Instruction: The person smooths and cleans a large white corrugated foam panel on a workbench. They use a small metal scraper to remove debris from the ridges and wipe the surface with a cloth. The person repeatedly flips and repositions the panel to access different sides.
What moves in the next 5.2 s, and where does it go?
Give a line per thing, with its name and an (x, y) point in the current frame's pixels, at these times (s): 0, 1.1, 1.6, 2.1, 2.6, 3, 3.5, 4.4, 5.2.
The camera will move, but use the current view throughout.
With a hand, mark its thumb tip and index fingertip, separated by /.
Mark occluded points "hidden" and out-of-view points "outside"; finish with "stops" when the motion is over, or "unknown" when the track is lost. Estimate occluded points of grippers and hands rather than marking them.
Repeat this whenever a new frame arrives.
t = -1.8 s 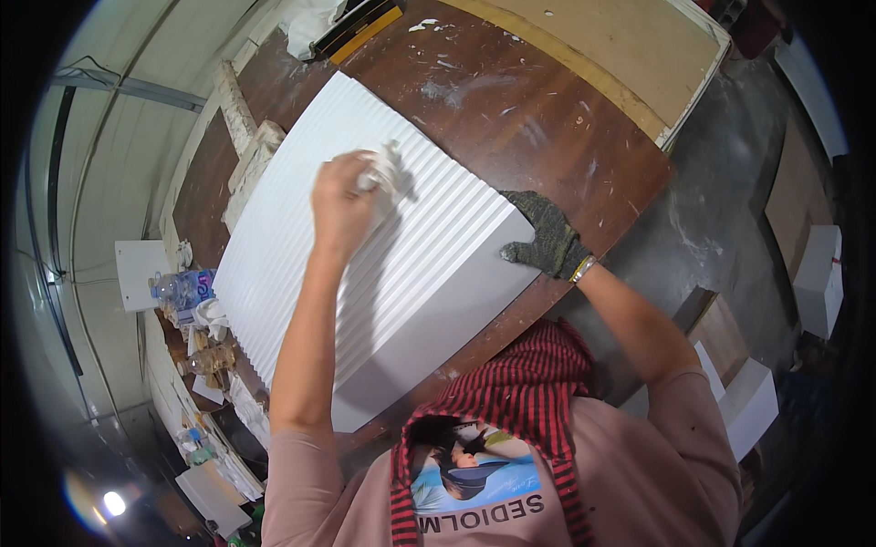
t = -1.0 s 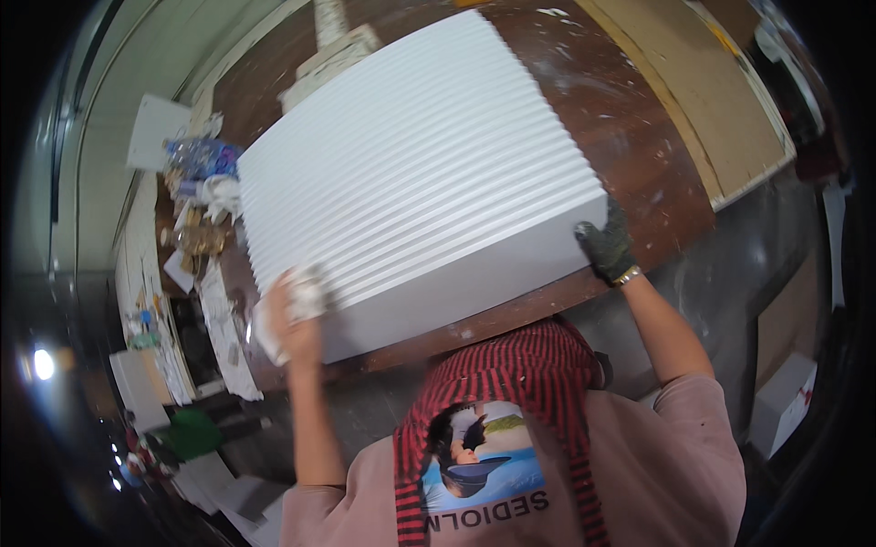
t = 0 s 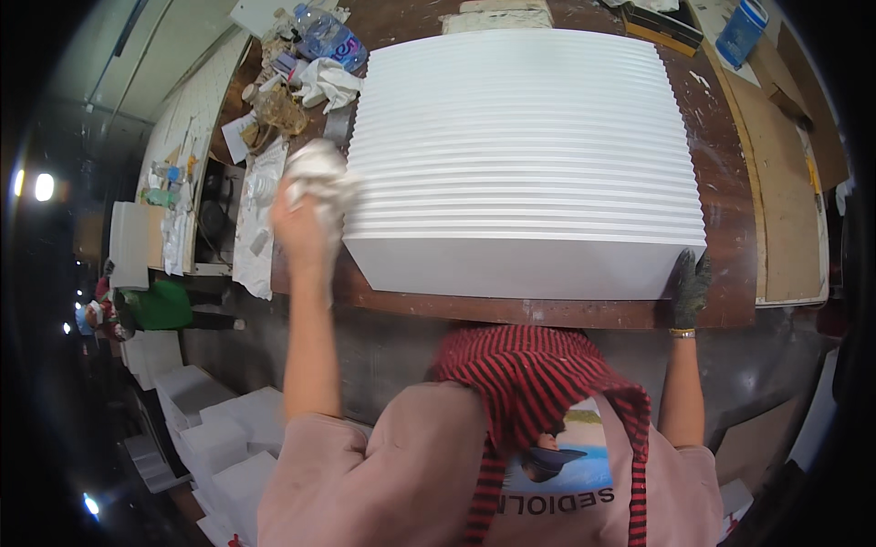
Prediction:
off-white wiping cloth: (323, 181) (548, 98) (374, 69) (448, 69) (330, 187) stops
small metal scraper blade: (258, 241) (258, 241) (258, 241) (258, 241) (258, 241) (267, 246) (262, 250) (392, 83) (595, 56)
left hand: (328, 192)/(326, 177) (622, 112)/(637, 92) (365, 96)/(368, 78) (434, 86)/(443, 72) (308, 229)/(306, 216) (265, 257)/(260, 244) (261, 260)/(255, 248) (382, 95)/(383, 81) (574, 56)/(587, 45)
right hand: (683, 261)/(692, 245) (691, 275)/(705, 262) (682, 293)/(699, 284) (690, 296)/(688, 300) (704, 280)/(715, 276) (710, 275)/(729, 264) (705, 290)/(718, 280) (689, 298)/(701, 289) (679, 299)/(692, 315)

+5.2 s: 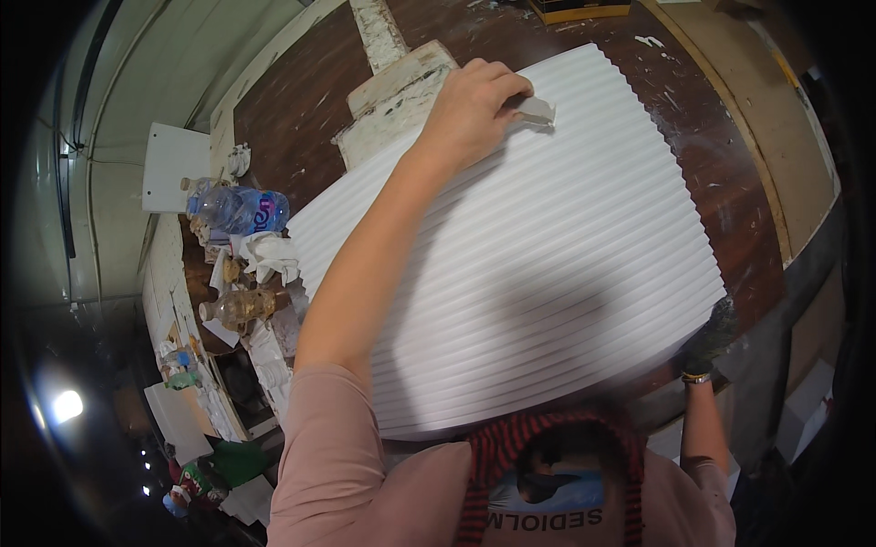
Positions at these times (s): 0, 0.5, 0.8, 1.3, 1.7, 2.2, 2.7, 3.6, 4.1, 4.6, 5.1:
off-white wiping cloth: (333, 388) (333, 388) (333, 388) (333, 388) (333, 388) (333, 388) (333, 388) (333, 388) (339, 390) (302, 268) (621, 76)
small metal scraper blade: (535, 114) (305, 262) (385, 224) (639, 88) (420, 212) (414, 204) (600, 68) (284, 404) (295, 413) (295, 413) hidden
left hand: (508, 121)/(518, 98) (294, 268)/(298, 247) (367, 234)/(368, 212) (612, 90)/(624, 74) (386, 216)/(405, 193) (384, 212)/(399, 188) (569, 64)/(586, 53) (298, 399)/(289, 398) (353, 377)/(339, 362) (323, 259)/(303, 235) (642, 81)/(653, 72)
right hand: (706, 293)/(724, 306) (707, 309)/(715, 288) (703, 309)/(706, 297) (702, 310)/(696, 298) (705, 304)/(706, 286) (705, 303)/(702, 286) (705, 304)/(700, 286) (715, 283)/(730, 262) (727, 258)/(741, 239) (715, 280)/(729, 261) (699, 305)/(699, 289)

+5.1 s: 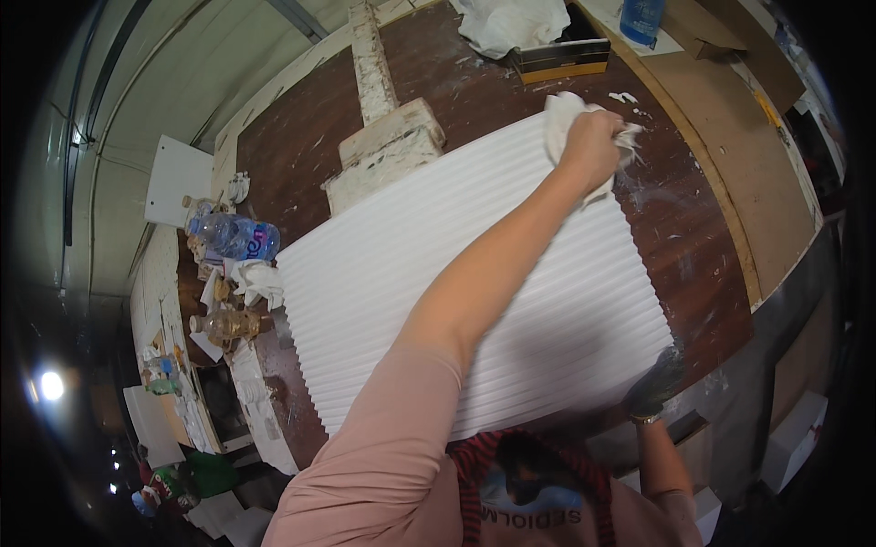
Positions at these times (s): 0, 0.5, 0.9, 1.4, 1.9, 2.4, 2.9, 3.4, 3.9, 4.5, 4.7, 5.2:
off-white wiping cloth: (582, 137) (336, 223) (320, 275) (569, 128) (542, 137) (399, 197) (373, 309) (603, 189) (289, 312) (388, 277) (296, 295) (304, 401)
left hand: (605, 140)/(616, 130) (322, 245)/(333, 223) (331, 263)/(337, 243) (564, 137)/(587, 132) (518, 159)/(543, 150) (379, 229)/(404, 209) (366, 306)/(372, 277) (613, 176)/(621, 159) (285, 309)/(282, 294) (393, 289)/(395, 254) (294, 301)/(291, 276) (295, 390)/(287, 375)

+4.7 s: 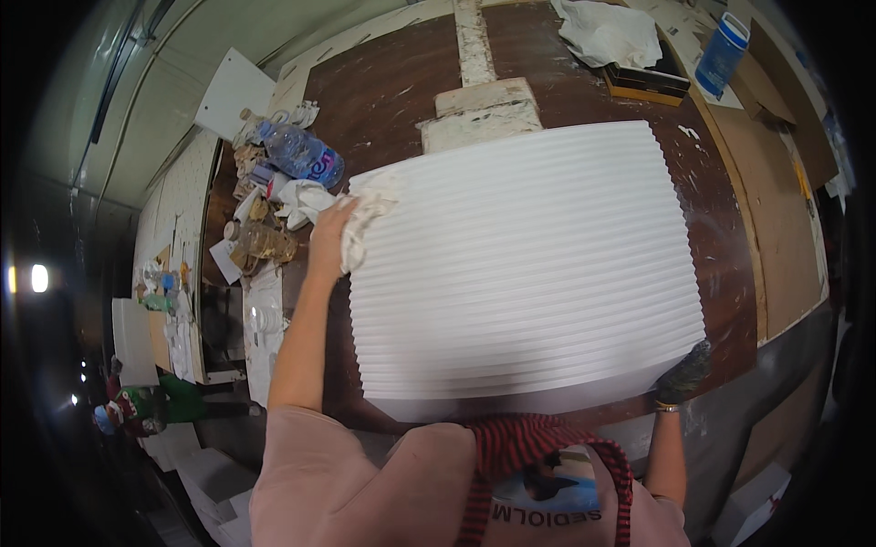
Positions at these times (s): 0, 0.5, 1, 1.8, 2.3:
off-white wiping cloth: (361, 222) (338, 333) (334, 358) (329, 364) (329, 364)
left hand: (352, 230)/(356, 204) (327, 323)/(321, 305) (325, 353)/(322, 333) (386, 362)/(376, 337) (384, 362)/(364, 347)
right hand: (680, 354)/(696, 341) (702, 328)/(714, 316) (706, 313)/(722, 299) (716, 303)/(725, 290) (727, 270)/(706, 263)

